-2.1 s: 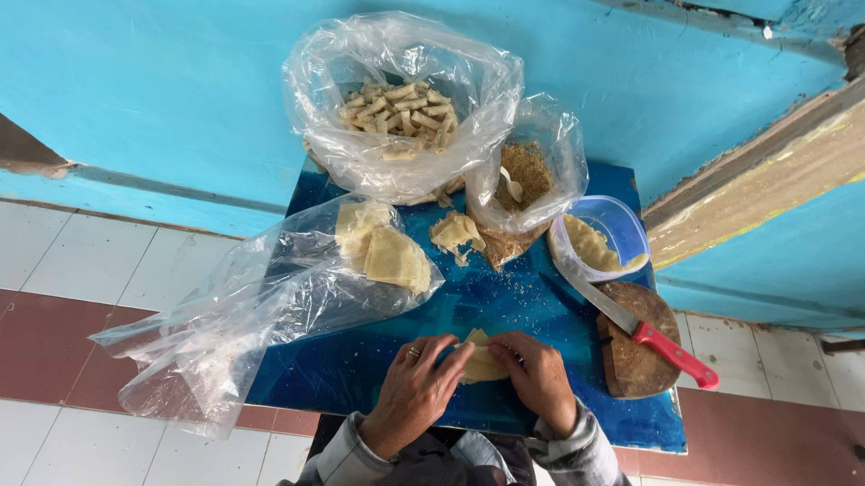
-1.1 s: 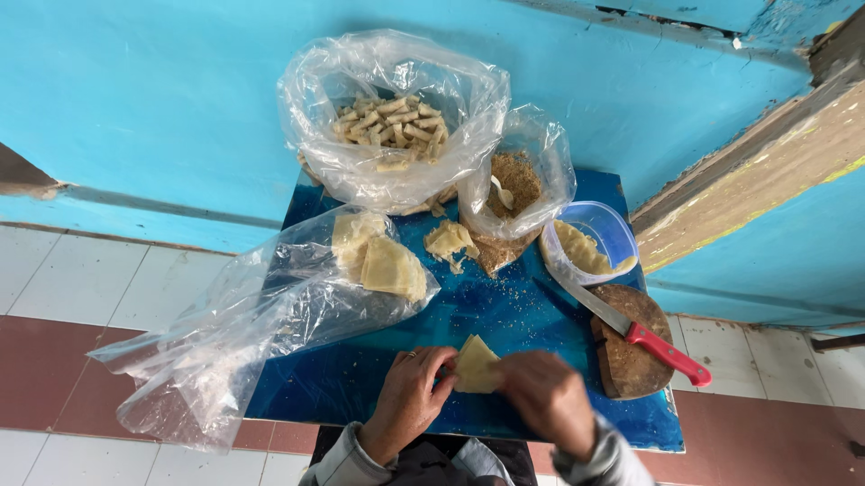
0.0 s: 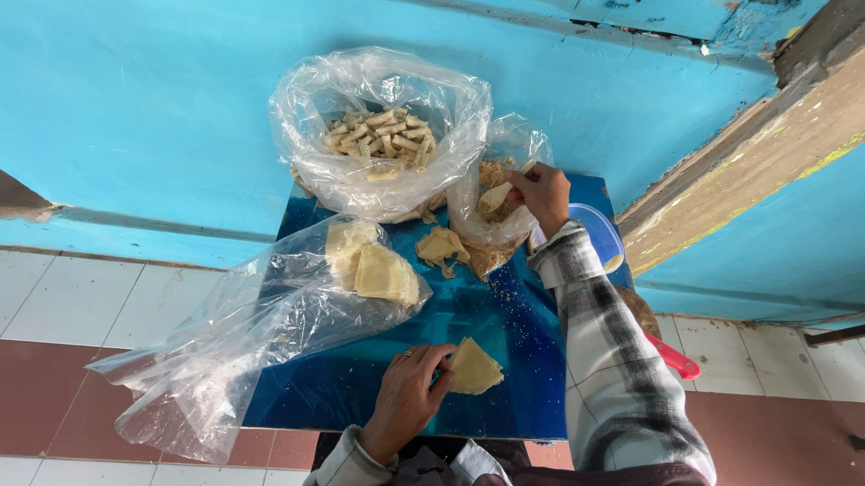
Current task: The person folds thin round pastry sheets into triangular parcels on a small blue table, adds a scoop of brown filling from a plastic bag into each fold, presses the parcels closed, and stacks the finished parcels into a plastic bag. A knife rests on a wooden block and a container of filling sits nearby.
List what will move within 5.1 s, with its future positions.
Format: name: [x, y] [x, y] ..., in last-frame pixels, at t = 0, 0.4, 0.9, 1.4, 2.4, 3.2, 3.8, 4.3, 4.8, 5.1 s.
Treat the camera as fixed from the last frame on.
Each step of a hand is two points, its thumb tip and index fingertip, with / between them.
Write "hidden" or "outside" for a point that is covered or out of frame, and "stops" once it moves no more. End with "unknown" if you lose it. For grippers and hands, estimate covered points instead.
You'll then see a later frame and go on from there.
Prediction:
small white plastic spoon: [499, 194] [499, 204] [506, 220] hidden hidden hidden [491, 211] [506, 200] [522, 229] [498, 345]
right hand: [508, 172]/[514, 183] [506, 186]/[507, 183] [486, 219]/[486, 212] [560, 251]/[565, 247] [494, 364]/[468, 338] [536, 275]/[526, 262] [504, 222]/[495, 211] [529, 193]/[524, 193] [552, 233]/[549, 226] [524, 343]/[518, 335]

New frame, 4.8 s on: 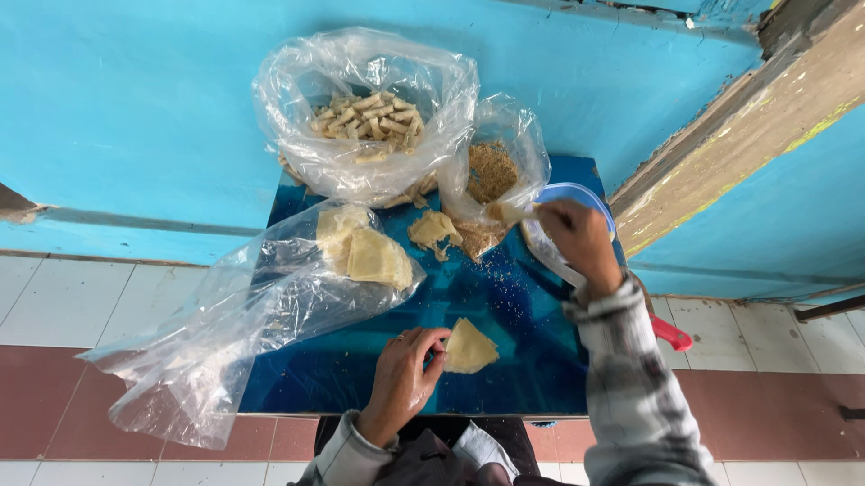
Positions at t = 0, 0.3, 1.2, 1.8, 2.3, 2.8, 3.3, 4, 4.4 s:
small white plastic spoon: [514, 212] [493, 327] [501, 336] [492, 344] [492, 344] [501, 323] [495, 175] [494, 191] [494, 191]
right hand: [544, 216]/[540, 209] [519, 325]/[513, 318] [531, 337]/[524, 329] [532, 349]/[517, 332] [528, 347]/[515, 334] [535, 325]/[528, 315] [503, 188]/[510, 176] [492, 349]/[498, 333] [495, 342]/[499, 333]

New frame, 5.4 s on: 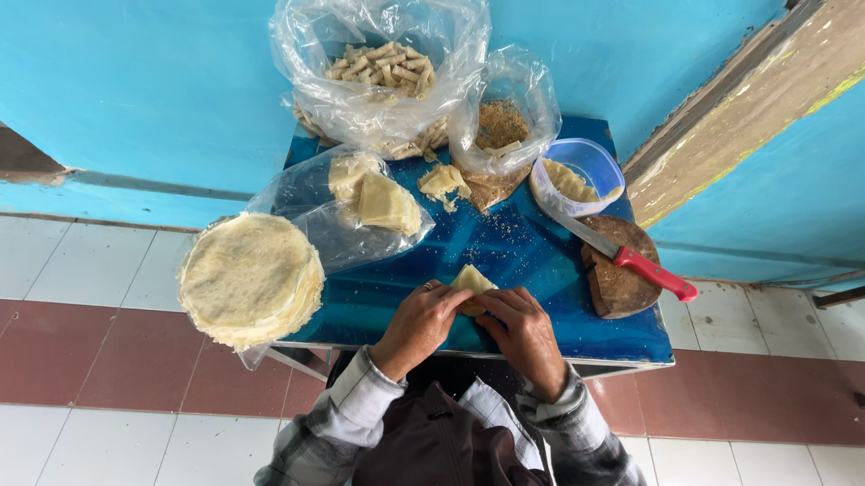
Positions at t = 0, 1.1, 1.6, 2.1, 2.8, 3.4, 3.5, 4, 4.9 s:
single triangular pastry sheet: [472, 288] [468, 283] [469, 280] [468, 275] [469, 271] [467, 253] [471, 255] [539, 225] hidden
left hand: [460, 307]/[471, 290] [462, 282]/[459, 278] [460, 280]/[458, 279] [462, 285]/[460, 279] [455, 274]/[462, 270] [462, 258]/[461, 255] [464, 253]/[459, 254] [458, 267]/[453, 269] [456, 288]/[452, 278]
right hand: [479, 322]/[475, 297] [475, 300]/[475, 290] [476, 288]/[479, 281] [473, 281]/[474, 276] [476, 279]/[475, 272] [474, 259]/[473, 245] [474, 264]/[474, 244] [543, 231]/[556, 224] [483, 289]/[484, 283]

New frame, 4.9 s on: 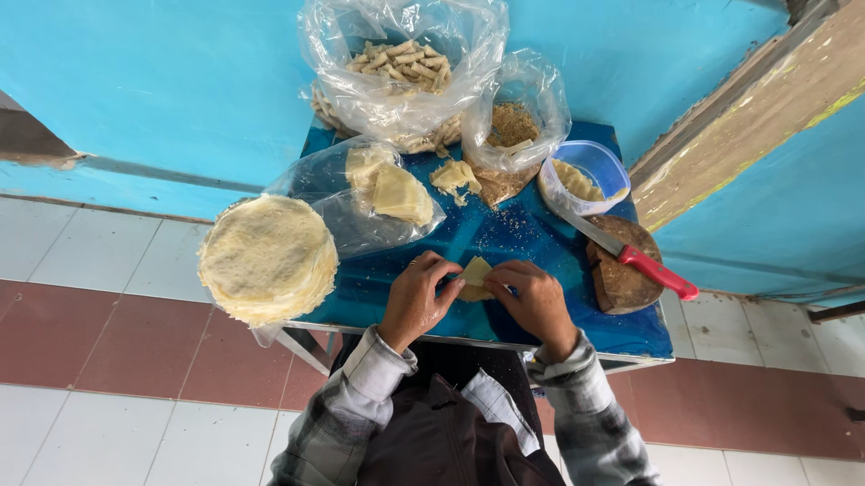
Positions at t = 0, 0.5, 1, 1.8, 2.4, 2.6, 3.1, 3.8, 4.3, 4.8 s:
stack of round pastry sheets: [268, 258] [268, 258] [268, 258] [275, 262] [261, 328] [265, 357] [300, 378] [303, 451] hidden hidden
thick stack of cut pastry wedges: [401, 194] [401, 194] [401, 194] [401, 194] [401, 194] [401, 194] [401, 194] [401, 194] [379, 229] [400, 208]
left hand: [461, 282]/[457, 272] [471, 292]/[450, 283] [209, 264]/[151, 263] [243, 275]/[239, 257] [233, 340]/[228, 305] [240, 371]/[231, 335] [268, 410]/[269, 372] [265, 467]/[301, 414] unknown
right hand: [487, 285]/[489, 279] [491, 292]/[494, 275] [510, 281]/[510, 264] [320, 241]/[317, 249] [276, 342]/[308, 274] [281, 371]/[309, 296] [328, 381]/[339, 313] [384, 224]/[413, 185] [378, 257]/[401, 210] [404, 220]/[406, 191]

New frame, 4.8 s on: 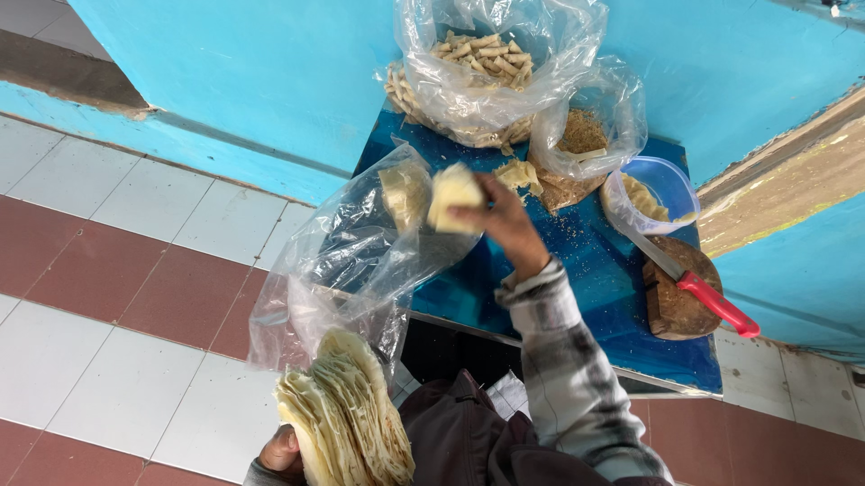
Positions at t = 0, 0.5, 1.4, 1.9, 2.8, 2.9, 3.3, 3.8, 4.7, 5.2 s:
stack of round pastry sheets: hidden hidden hidden hidden [393, 380] [392, 365] [355, 382] [356, 253] [360, 267] [353, 238]
long clear plastic bag: [351, 263] [351, 263] [423, 279] [419, 285] [425, 272] [425, 272] [414, 289] [424, 280] [399, 281] [382, 286]
thick stack of cut pastry wedges: [456, 198] [470, 162] [477, 164] stops
right hand: [456, 211]/[460, 183] [464, 166]/[492, 159] [489, 277]/[475, 268] [410, 467]/[381, 393] [507, 387]/[501, 378] [467, 410]/[482, 366] [457, 452]/[444, 429] [425, 440]/[409, 424] [369, 384]/[355, 357] [488, 421]/[477, 406]

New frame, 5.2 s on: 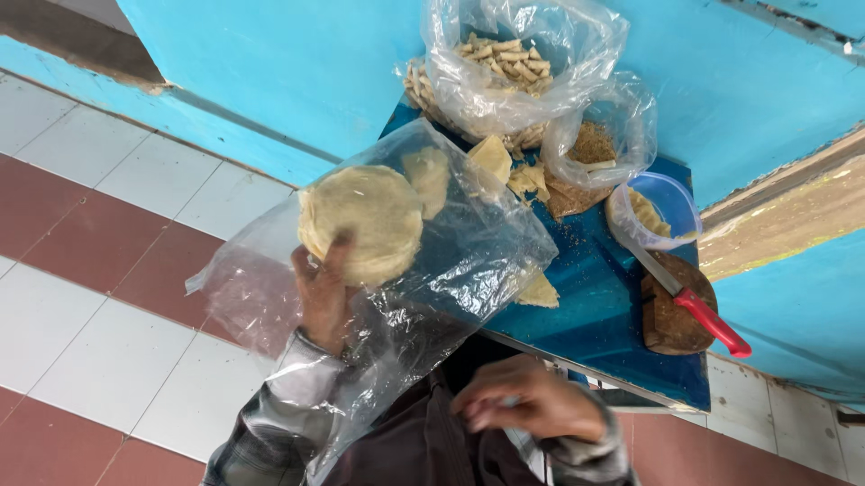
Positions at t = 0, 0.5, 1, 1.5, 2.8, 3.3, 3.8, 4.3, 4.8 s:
stack of round pastry sheets: [359, 224] [362, 207] [374, 200] [374, 200] [374, 200] [374, 200] [378, 183] [374, 181] [369, 189]
long clear plastic bag: [383, 277] [367, 264] [385, 263] [402, 245] [414, 216] [413, 212] [383, 203] [369, 206] [370, 220]
left hand: [342, 235]/[325, 233] [345, 236]/[319, 230] [290, 252]/[268, 205] [321, 281]/[315, 251] [326, 283]/[335, 263] [417, 276]/[418, 231] [422, 253]/[404, 205] [428, 241]/[418, 197] [502, 293]/[504, 275]
right hand: [476, 417]/[466, 401] [490, 241]/[510, 203] [389, 383]/[367, 311] [409, 333]/[383, 310] [355, 263]/[354, 253] [366, 319]/[360, 287] [393, 202]/[438, 155] [400, 127]/[436, 125] [523, 286]/[530, 269]

